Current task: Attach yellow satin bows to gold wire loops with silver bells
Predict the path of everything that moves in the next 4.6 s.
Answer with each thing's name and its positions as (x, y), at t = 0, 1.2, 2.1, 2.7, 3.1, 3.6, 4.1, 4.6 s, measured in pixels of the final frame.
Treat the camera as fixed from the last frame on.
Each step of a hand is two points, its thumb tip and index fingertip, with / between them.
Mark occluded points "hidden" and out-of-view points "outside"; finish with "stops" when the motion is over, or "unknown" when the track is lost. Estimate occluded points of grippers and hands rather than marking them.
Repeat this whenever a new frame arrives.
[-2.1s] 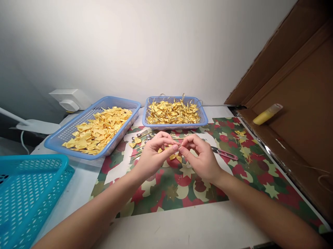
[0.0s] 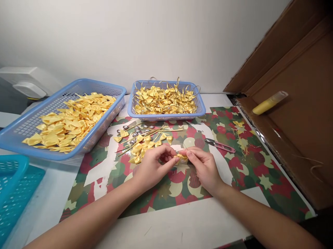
yellow satin bow: (182, 156) (178, 155) (177, 155) (176, 156) (175, 154) (171, 149) (171, 152) (176, 155)
needle with yellow thread: (182, 155) (184, 159) (182, 159) (180, 158) (179, 159) (177, 160) (175, 161) (180, 160)
left hand: (180, 157)/(175, 160) (180, 158)/(173, 157) (179, 158)/(170, 161) (177, 158)/(170, 162) (176, 158)/(169, 162) (171, 155)/(172, 156) (168, 157)/(171, 160) (175, 156)/(169, 156)
right hand: (187, 151)/(178, 154) (189, 161)/(194, 172) (188, 162)/(193, 174) (185, 163)/(191, 175) (182, 163)/(186, 175) (181, 159)/(183, 171) (181, 160)/(180, 171) (183, 162)/(190, 176)

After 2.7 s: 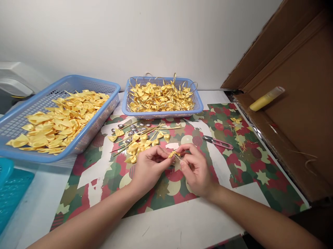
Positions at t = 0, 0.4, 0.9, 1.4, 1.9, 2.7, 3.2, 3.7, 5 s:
yellow satin bow: (173, 154) (173, 153) (168, 148) (169, 150) (174, 153) (175, 154) (175, 154) (173, 153) (176, 158)
small silver bell: hidden (174, 161) (173, 161) hidden hidden hidden hidden hidden (173, 148)
left hand: (175, 157)/(167, 161) (174, 157)/(167, 161) (168, 153)/(169, 155) (165, 156)/(168, 159) (173, 154)/(166, 154) (172, 158)/(171, 160) (172, 158)/(169, 160) (169, 157)/(169, 160) (170, 163)/(175, 170)
right hand: (182, 161)/(189, 174) (180, 161)/(184, 174) (179, 157)/(180, 170) (178, 158)/(177, 170) (180, 161)/(188, 174) (183, 163)/(195, 173) (181, 163)/(191, 175) (179, 162)/(186, 175) (178, 160)/(174, 167)

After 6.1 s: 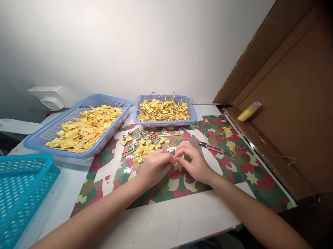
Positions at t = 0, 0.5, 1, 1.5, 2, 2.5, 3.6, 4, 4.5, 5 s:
yellow satin bow: (174, 158) (170, 152) (167, 147) (165, 142) (169, 146) (160, 142) hidden hidden (178, 172) (185, 174)
small silver bell: (173, 151) hidden hidden hidden hidden (161, 140) hidden hidden (175, 175) (182, 178)
needle with yellow thread: hidden hidden hidden (215, 93) (201, 114) hidden (189, 119) (181, 124) (187, 118) (192, 115)
left hand: (173, 159)/(173, 166) (167, 147)/(168, 149) (162, 140)/(161, 141) (160, 140)/(161, 141) (170, 146)/(168, 144) (165, 145)/(158, 140) (175, 181)/(177, 184) (179, 174)/(185, 174) (181, 165)/(182, 167) (187, 182)/(189, 175)
right hand: (177, 156)/(176, 160) (167, 142)/(168, 144) (158, 137)/(161, 137) (206, 97)/(205, 102) (196, 107)/(202, 109) (159, 144)/(160, 140) (186, 114)/(191, 116) (179, 123)/(181, 121) (186, 118)/(188, 116) (192, 115)/(194, 114)

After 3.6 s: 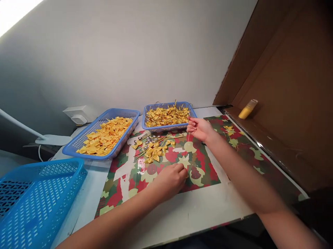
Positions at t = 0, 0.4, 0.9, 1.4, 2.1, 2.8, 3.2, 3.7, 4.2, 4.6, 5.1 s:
yellow satin bow: hidden hidden (183, 166) (188, 167) (192, 178) hidden hidden (180, 169) stops
needle with yellow thread: (189, 120) (183, 126) (188, 120) (192, 117) (192, 120) (182, 124) (174, 120) (171, 120) hidden hidden hidden
left hand: (182, 177)/(184, 180) (185, 169)/(190, 170) (184, 159)/(187, 163) (191, 174)/(193, 169) (187, 178)/(194, 178) (180, 193)/(182, 192) (179, 190)/(186, 190) (174, 162)/(172, 163) (147, 143)/(148, 141) (149, 140)/(148, 137) (151, 140)/(149, 147)
right hand: (187, 117)/(190, 118) (182, 125)/(182, 124) (187, 120)/(188, 118) (192, 117)/(193, 116) (192, 112)/(188, 114) (180, 124)/(181, 124) (171, 121)/(173, 122) (169, 121)/(170, 124) (162, 139)/(160, 141) (162, 135)/(162, 136) (165, 136)/(163, 138)

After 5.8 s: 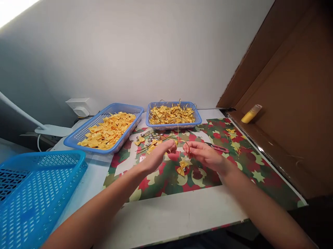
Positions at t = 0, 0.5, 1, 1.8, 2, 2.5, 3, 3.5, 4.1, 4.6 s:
gold wire loop: (180, 143) (182, 151) (181, 151) (181, 153) (183, 154) (182, 154) (182, 160) (184, 157) (184, 160) (186, 162)
left hand: (174, 142)/(171, 153) (184, 152)/(177, 163) (178, 152)/(172, 161) (183, 153)/(181, 156) (189, 160)/(185, 167) (188, 159)/(184, 164) (183, 159)/(184, 163) (182, 154)/(184, 153) (184, 158)/(188, 157) (186, 159)/(187, 159)
right hand: (188, 149)/(189, 154) (181, 156)/(182, 161) (188, 152)/(188, 157) (184, 156)/(183, 159) (186, 156)/(186, 159) (185, 157)/(186, 157) (187, 157)/(188, 162) (190, 157)/(190, 164) (190, 157)/(189, 161) (190, 157)/(190, 164)

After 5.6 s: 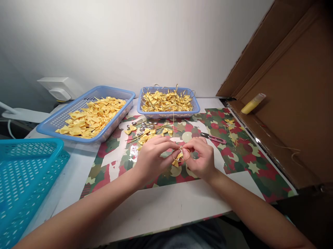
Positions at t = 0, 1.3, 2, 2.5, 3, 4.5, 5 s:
yellow satin bow: (177, 159) (177, 159) (176, 150) (177, 149) (179, 146) (175, 142) (174, 142)
small silver bell: (179, 160) (179, 160) (179, 156) (178, 157) (180, 153) hidden hidden
left hand: (181, 150)/(180, 151) (177, 161)/(170, 161) (178, 155)/(178, 157) (181, 155)/(178, 153) (183, 154)/(178, 153) (184, 153)/(178, 152) (180, 152)/(175, 155)

